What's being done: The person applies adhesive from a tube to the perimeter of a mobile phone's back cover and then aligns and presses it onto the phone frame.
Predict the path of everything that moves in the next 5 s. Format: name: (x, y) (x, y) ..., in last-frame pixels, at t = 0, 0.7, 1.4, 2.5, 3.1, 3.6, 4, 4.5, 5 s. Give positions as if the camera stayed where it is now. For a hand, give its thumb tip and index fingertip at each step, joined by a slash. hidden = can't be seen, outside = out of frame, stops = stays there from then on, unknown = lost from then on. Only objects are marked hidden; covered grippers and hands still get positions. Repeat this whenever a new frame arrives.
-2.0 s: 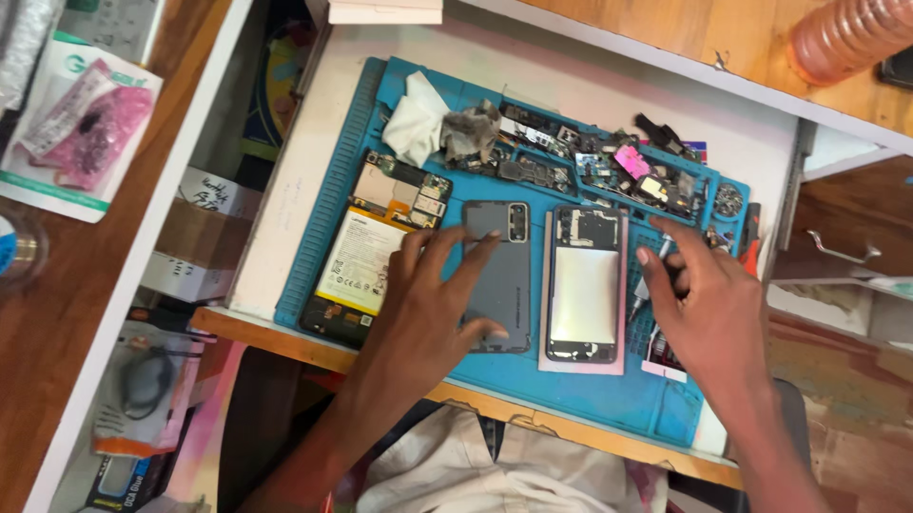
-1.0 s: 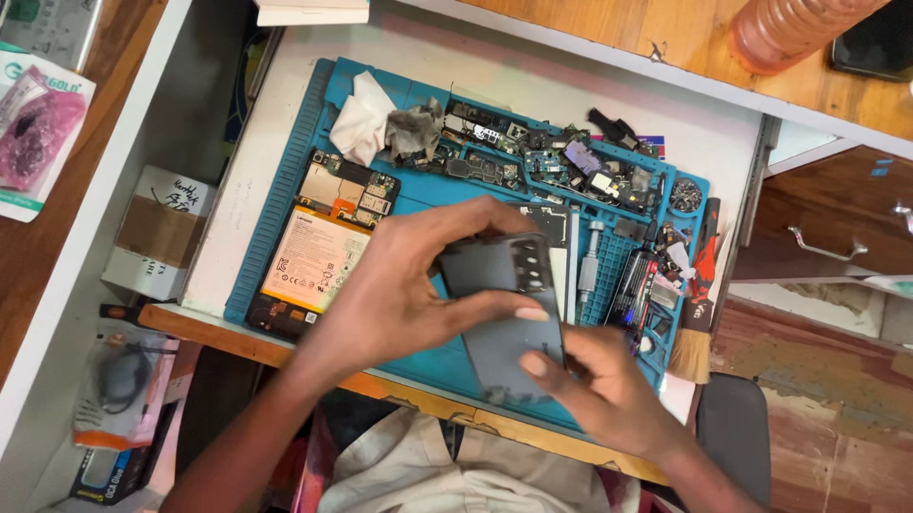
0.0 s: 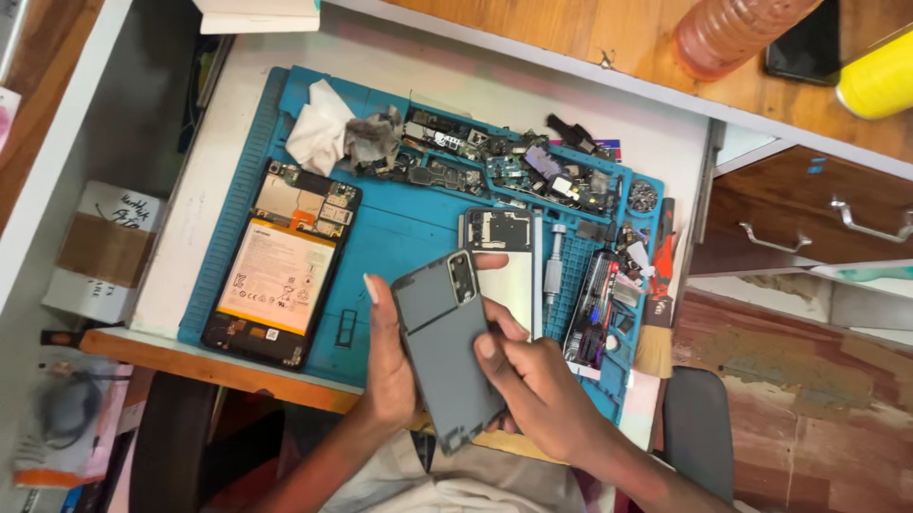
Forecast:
gray phone back cover: (449, 349) (421, 341) (400, 349) (398, 329) (416, 339) (365, 310) (348, 315) (359, 318) (363, 318)
black and red glue tube: (593, 312) (567, 307) (486, 359) (624, 292) (482, 357) (333, 310) (216, 326) (200, 334) (193, 344)
left hand: (366, 281)/(488, 265) (363, 242)/(480, 267) (298, 244)/(429, 250) (307, 239)/(433, 220) (344, 241)/(462, 238) (250, 246)/(373, 204) (239, 255)/(366, 209) (255, 258)/(382, 214) (258, 258)/(386, 217)
right hand: (478, 342)/(469, 381) (570, 287)/(613, 260) (491, 376)/(479, 335) (674, 300)/(678, 265) (602, 289)/(534, 321) (513, 312)/(461, 254) (428, 349)/(403, 281) (424, 355)/(406, 285) (422, 360)/(404, 289)

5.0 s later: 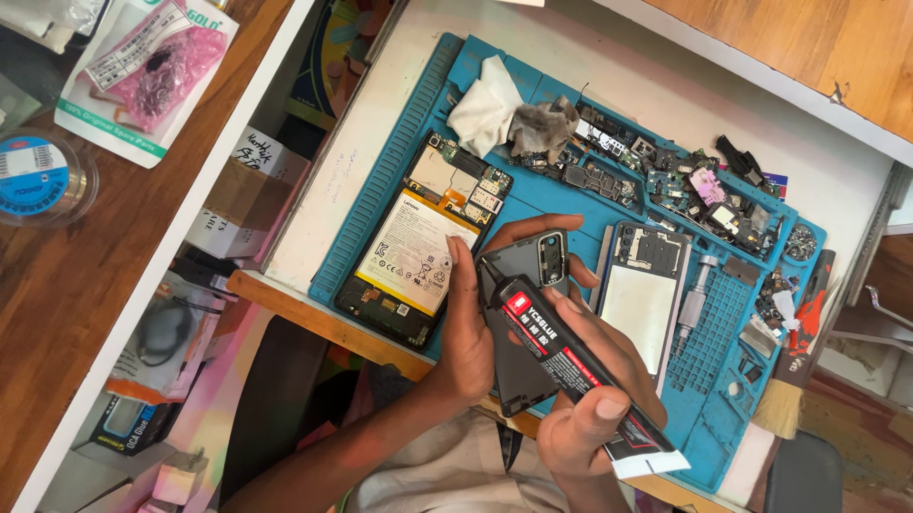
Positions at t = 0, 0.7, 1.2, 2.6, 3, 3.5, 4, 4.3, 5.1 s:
black and red glue tube: (582, 369) (593, 375) (596, 377) (598, 384) (610, 383) (617, 383) (623, 379) stops
right hand: (618, 392)/(573, 303) (627, 398)/(581, 307) (630, 401)/(584, 309) (650, 411)/(592, 318) (652, 413)/(598, 316) (664, 406)/(608, 306) (670, 402)/(605, 305) (665, 404)/(604, 312) (670, 406)/(612, 312)

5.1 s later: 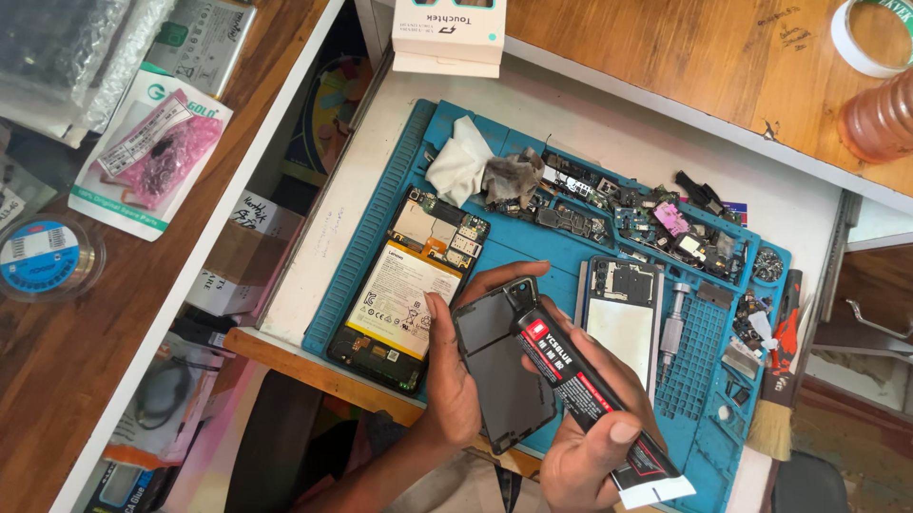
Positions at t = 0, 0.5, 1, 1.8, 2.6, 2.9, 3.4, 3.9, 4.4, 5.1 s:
gray phone back cover: (504, 365) (505, 366) (504, 365) (504, 366) (506, 366) (507, 365) (508, 364) (500, 362) (538, 352) (548, 347)
black and red glue tube: (592, 399) (599, 396) (588, 402) (595, 398) (608, 394) (613, 394) (620, 395) (628, 405) (665, 341) (737, 390)
left hand: (420, 292)/(538, 269) (423, 293)/(537, 271) (422, 292)/(537, 270) (423, 294)/(538, 272) (432, 294)/(536, 271) (440, 319)/(493, 286) (465, 337)/(445, 284) (410, 309)/(521, 267) (437, 406)/(475, 235) (497, 286)/(590, 282)
right hand: (630, 422)/(579, 338) (637, 415)/(586, 333) (626, 421)/(576, 334) (632, 419)/(584, 335) (649, 409)/(597, 331) (652, 409)/(605, 331) (659, 407)/(610, 331) (683, 428)/(621, 343) (727, 366)/(657, 308) (799, 435)/(720, 350)

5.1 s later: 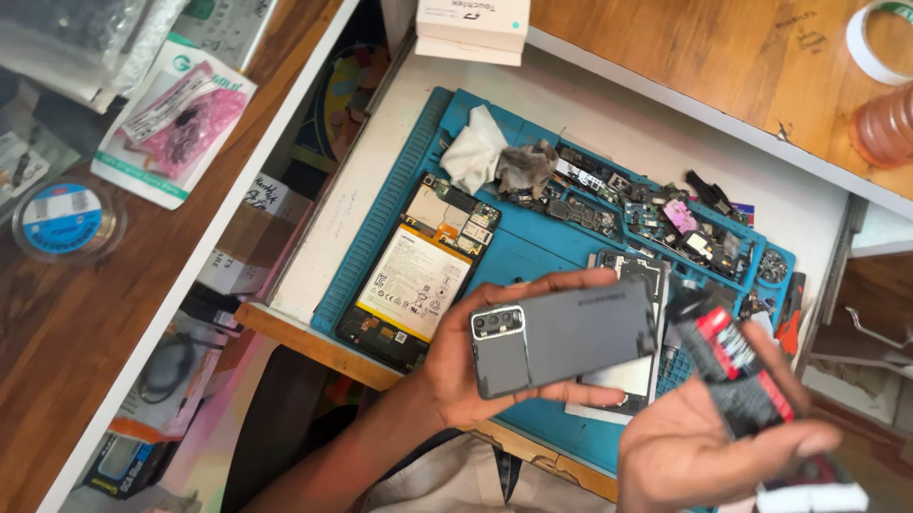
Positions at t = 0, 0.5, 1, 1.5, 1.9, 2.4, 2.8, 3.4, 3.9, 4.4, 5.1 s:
gray phone back cover: (562, 339) (547, 315) stops
black and red glue tube: (747, 392) (580, 393) (575, 394) (575, 395) (578, 396) (592, 395) (587, 402) (601, 397) (603, 396) (602, 397) (611, 392)
left hand: (516, 275)/(608, 278) (514, 264)/(590, 258) stops
right hand: (809, 438)/(732, 352) (611, 406)/(567, 341) (610, 403)/(563, 342) (607, 406)/(562, 342) (614, 408)/(567, 344) (627, 409)/(574, 346) (626, 412)/(572, 346) (636, 408)/(585, 344) (639, 405)/(588, 342) (642, 406)/(588, 343) (649, 402)/(598, 338)

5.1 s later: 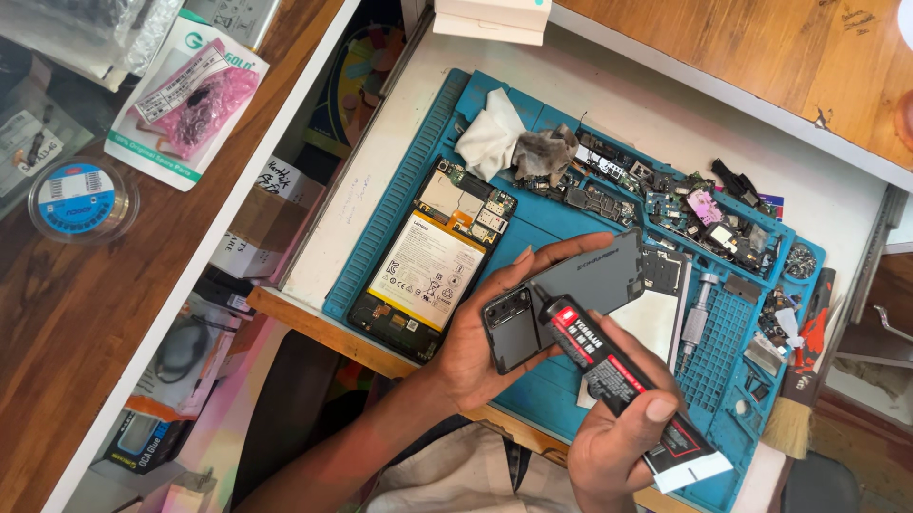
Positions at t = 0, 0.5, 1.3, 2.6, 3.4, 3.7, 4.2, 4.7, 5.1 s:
gray phone back cover: (562, 299) (564, 300) (564, 302) (561, 325) (530, 309) (534, 315) (537, 318) stops
black and red glue tube: (625, 383) (631, 380) (630, 381) (754, 356) (661, 377) (630, 384) (620, 386) (633, 386) (634, 387)
left hand: (526, 247)/(602, 240) (523, 251)/(597, 244) (522, 249)/(600, 244) (525, 258)/(616, 279) (489, 233)/(589, 243) (496, 233)/(595, 247) (503, 242)/(610, 249) stops
right hand: (666, 394)/(612, 328) (672, 391)/(618, 326) (675, 396)/(621, 332) (836, 394)/(772, 337) (708, 392)/(644, 330) (664, 393)/(616, 334) (652, 397)/(613, 334) (666, 396)/(626, 333) (666, 399)/(623, 337)

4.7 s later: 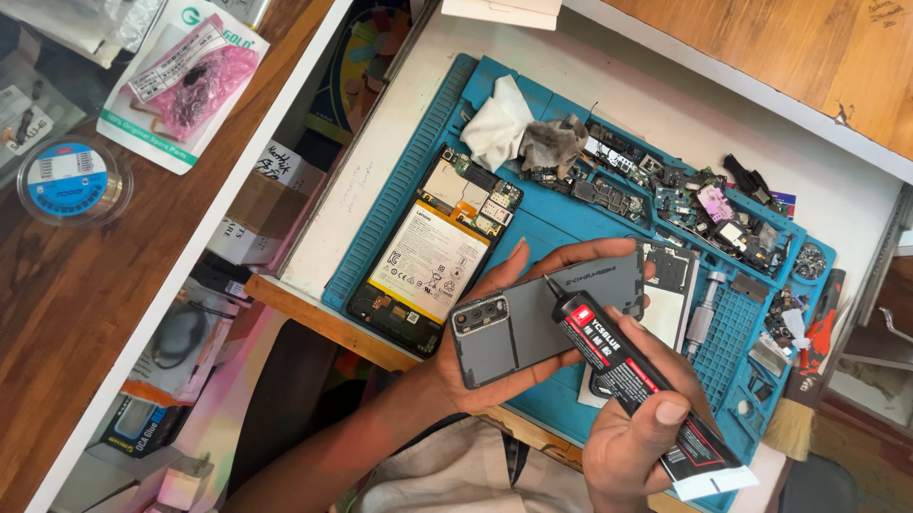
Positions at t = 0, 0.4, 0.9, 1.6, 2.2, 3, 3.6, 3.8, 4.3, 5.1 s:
black and red glue tube: (642, 386) (643, 387) (635, 390) (642, 390) (644, 391) (653, 388) (660, 389) (668, 386) stops
right hand: (678, 398)/(635, 331) (677, 400)/(632, 336) (670, 400)/(630, 332) (678, 400)/(637, 335) (680, 403)/(639, 335) (691, 404)/(651, 334) (701, 403)/(656, 338) (704, 399)/(663, 334) (705, 395)/(662, 335) (710, 396)/(666, 336)

